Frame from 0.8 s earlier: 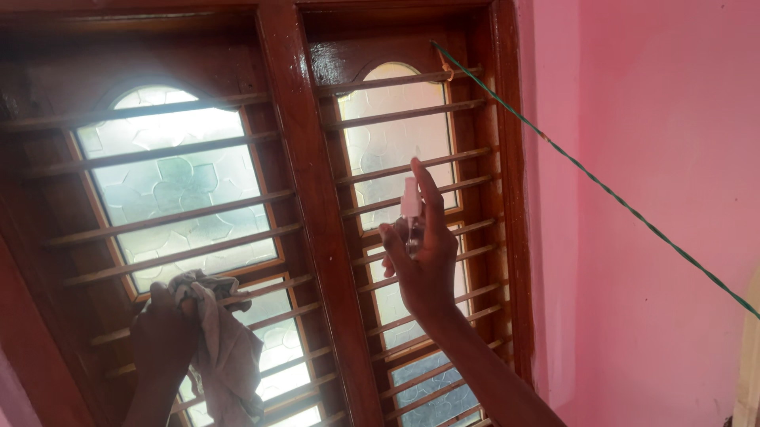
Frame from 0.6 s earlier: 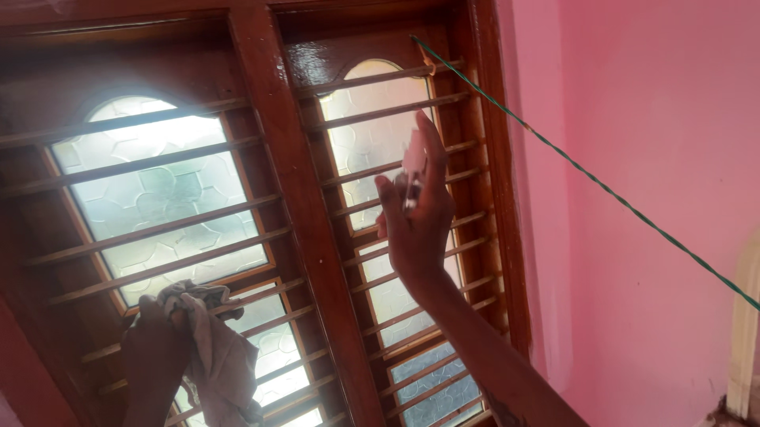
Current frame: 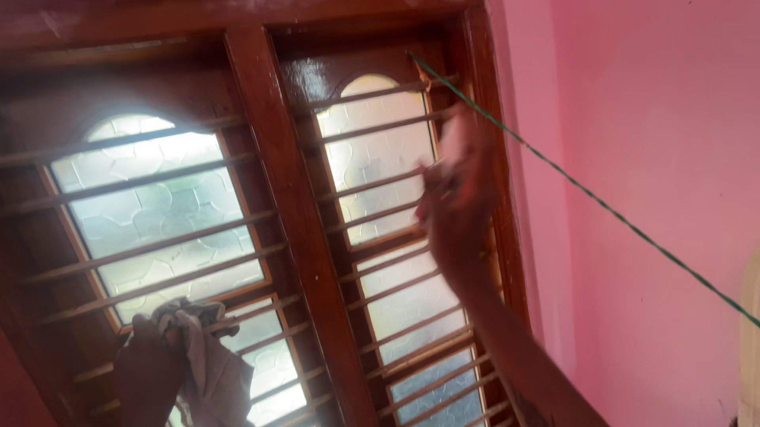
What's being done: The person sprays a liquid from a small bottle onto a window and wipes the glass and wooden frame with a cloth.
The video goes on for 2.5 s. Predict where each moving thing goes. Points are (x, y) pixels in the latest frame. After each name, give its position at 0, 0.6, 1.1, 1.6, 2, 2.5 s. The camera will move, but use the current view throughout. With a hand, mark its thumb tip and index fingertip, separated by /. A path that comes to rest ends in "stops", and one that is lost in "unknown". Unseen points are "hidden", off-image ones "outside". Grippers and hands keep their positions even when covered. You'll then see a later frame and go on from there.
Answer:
small clear spray bottle with white nozzle: (446, 164) (483, 161) (531, 155) (424, 208) (385, 286) (457, 264)
crumpled grey cloth: (209, 358) (201, 343) (195, 347) (213, 368) (207, 383) (221, 383)
right hand: (420, 161)/(444, 121) (460, 157)/(487, 119) (507, 138)/(534, 110) (404, 201)/(416, 157) (364, 287)/(367, 246) (435, 251)/(451, 217)

